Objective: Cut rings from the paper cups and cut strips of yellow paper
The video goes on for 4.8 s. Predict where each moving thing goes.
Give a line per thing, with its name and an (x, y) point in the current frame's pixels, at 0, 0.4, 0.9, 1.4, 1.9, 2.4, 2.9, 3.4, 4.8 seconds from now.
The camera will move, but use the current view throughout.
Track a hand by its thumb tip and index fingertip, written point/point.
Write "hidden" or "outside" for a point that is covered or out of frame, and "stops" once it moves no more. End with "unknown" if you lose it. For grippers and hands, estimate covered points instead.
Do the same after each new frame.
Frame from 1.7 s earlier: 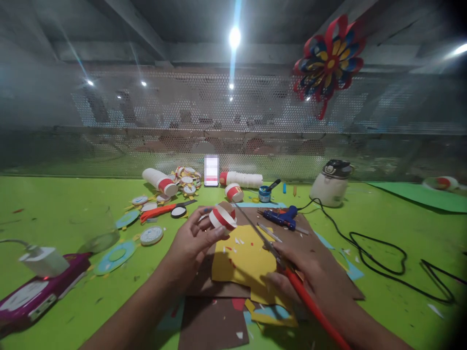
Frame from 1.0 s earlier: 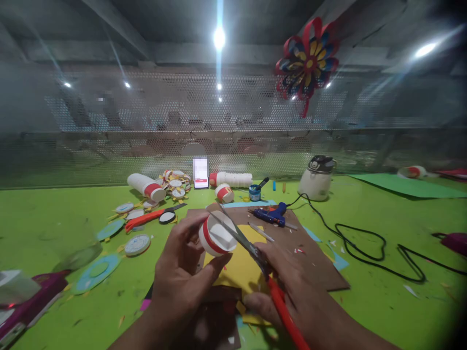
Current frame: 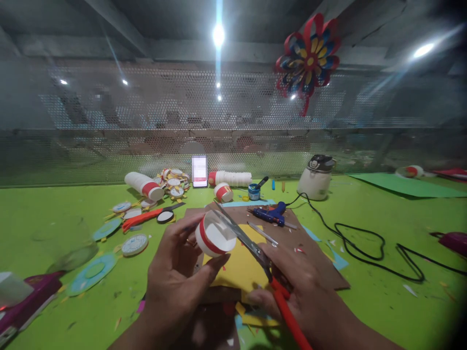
cut-down white paper cup with red band: (216, 234) (219, 239) (218, 238) (222, 243) (225, 247) (221, 246) (225, 252) (227, 255) (221, 251)
left hand: (223, 253)/(205, 220) (224, 257)/(209, 222) (222, 256)/(208, 220) (227, 265)/(211, 227) (230, 269)/(214, 226) (226, 269)/(211, 224) (230, 278)/(216, 228) (232, 283)/(223, 234) (210, 269)/(225, 237)
right hand: (247, 291)/(251, 255) (252, 291)/(252, 255) (253, 291)/(253, 259) (252, 294)/(252, 259) (252, 297)/(254, 255) (254, 306)/(255, 261) (255, 305)/(255, 257) (250, 302)/(253, 251) (255, 311)/(254, 253)

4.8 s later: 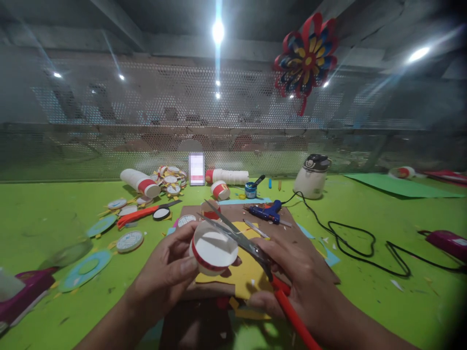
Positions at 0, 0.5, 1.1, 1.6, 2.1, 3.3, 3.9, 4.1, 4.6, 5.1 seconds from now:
cut-down white paper cup with red band: (215, 246) (214, 253) (217, 252) (218, 249) (214, 246) (215, 236) (218, 238) (216, 238) (218, 246) (213, 244)
left hand: (203, 263)/(220, 233) (198, 265)/(223, 236) (200, 256)/(223, 233) (201, 251)/(213, 224) (196, 250)/(212, 228) (203, 230)/(212, 218) (209, 242)/(216, 223) (207, 235)/(219, 222) (209, 237)/(224, 229) (203, 232)/(214, 236)
right hand: (246, 304)/(248, 249) (247, 301)/(247, 249) (244, 306)/(245, 245) (244, 297)/(247, 248) (246, 290)/(248, 248) (245, 278)/(249, 242) (245, 278)/(247, 242) (245, 277)/(246, 242) (247, 280)/(249, 239) (245, 284)/(246, 248)

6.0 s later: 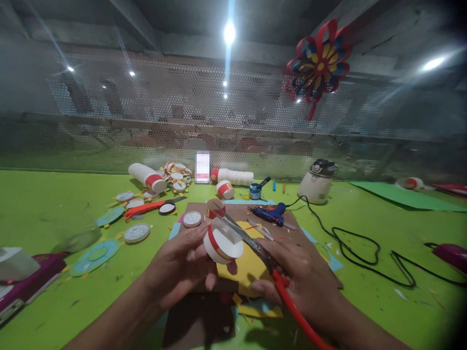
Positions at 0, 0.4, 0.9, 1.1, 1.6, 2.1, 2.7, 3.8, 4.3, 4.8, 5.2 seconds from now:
red-handled scissors: (271, 265) (271, 265) (270, 266) (270, 267) (270, 266) (271, 268) (272, 269) (274, 238) stops
cut-down white paper cup with red band: (223, 241) (226, 247) (225, 246) (226, 245) (222, 248) (224, 255) (223, 252) (223, 235) (214, 223) (214, 224) (218, 227)
left hand: (214, 228)/(228, 234) (215, 231)/(231, 237) (213, 229)/(232, 238) (213, 227)/(230, 239) (211, 229)/(233, 245) (213, 235)/(238, 252) (212, 234)/(236, 252) (212, 228)/(223, 217) (217, 226)/(216, 206) (225, 233)/(214, 205) (230, 242)/(221, 212)
right hand: (250, 283)/(251, 249) (251, 286)/(250, 247) (251, 284)/(251, 250) (251, 285)/(250, 251) (253, 290)/(250, 252) (252, 293)/(251, 250) (254, 292)/(250, 254) (263, 240)/(258, 233) unknown

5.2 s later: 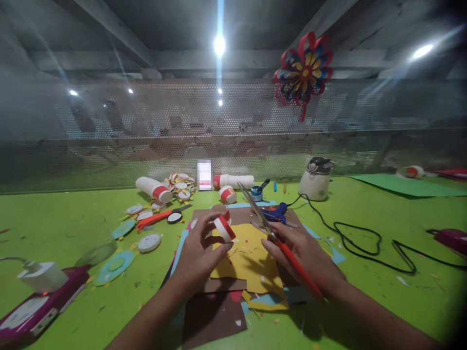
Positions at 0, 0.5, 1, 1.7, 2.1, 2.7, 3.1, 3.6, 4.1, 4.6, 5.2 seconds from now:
red-handled scissors: (274, 237) (274, 239) (267, 249) (269, 251) (270, 251) (270, 251) (270, 251) (271, 251) (271, 252) (272, 253) (272, 248)
cut-down white paper cup with red band: (223, 229) (226, 231) (228, 232) (232, 241) (231, 240) (231, 241) (230, 241) (228, 241) (232, 249) (230, 246) (234, 235)
left hand: (235, 242)/(225, 216) (219, 225)/(231, 222) (220, 228)/(231, 224) (224, 232)/(235, 237) (222, 231)/(232, 239) (221, 231)/(234, 239) (222, 230)/(235, 235) (220, 229)/(230, 229) (223, 236)/(237, 242) (222, 234)/(235, 238) (231, 236)/(238, 227)
right hand: (266, 241)/(260, 227) (277, 253)/(261, 227) (266, 260)/(259, 244) (265, 260)/(259, 241) (269, 260)/(260, 240) (267, 261)/(258, 242) (268, 260)/(258, 240) (270, 261)/(259, 240) (270, 261)/(261, 245) (270, 262)/(258, 243) (269, 256)/(260, 237)

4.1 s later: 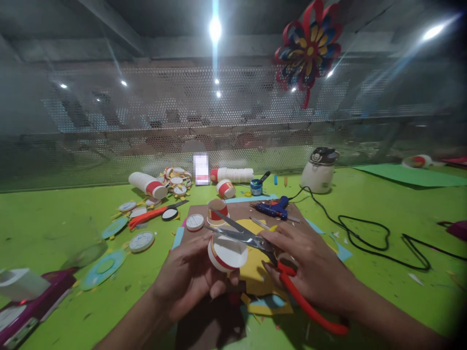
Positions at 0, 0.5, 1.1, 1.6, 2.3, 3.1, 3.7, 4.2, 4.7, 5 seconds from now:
cut-down white paper cup with red band: (228, 251) (225, 248) (229, 236) (228, 239) (223, 240) (222, 241) (223, 242) (225, 229) (227, 232) (226, 235)
left hand: (217, 237)/(233, 244) (217, 234)/(231, 239) (225, 238)/(234, 226) (221, 236)/(232, 229) (215, 233)/(225, 232) (212, 228)/(224, 228) (211, 224)/(231, 233) (226, 236)/(224, 215) (222, 237)/(228, 216) (219, 234)/(231, 225)

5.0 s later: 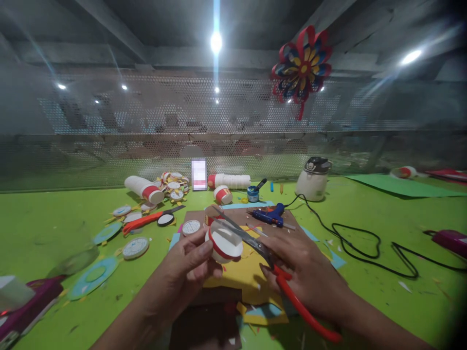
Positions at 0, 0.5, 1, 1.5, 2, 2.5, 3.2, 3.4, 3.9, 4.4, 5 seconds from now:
cut-down white paper cup with red band: (224, 241) (224, 243) (227, 248) (222, 244) (225, 249) (224, 238) (227, 241) (225, 241) (228, 246) (230, 252) (224, 248)
left hand: (218, 240)/(229, 231) (215, 238)/(229, 231) (217, 240)/(231, 236) (211, 235)/(227, 231) (213, 239)/(230, 241) (221, 242)/(221, 223) (223, 241)/(227, 226) (220, 238)/(229, 223) (222, 242)/(232, 229) (221, 240)/(235, 239) (213, 236)/(232, 240)

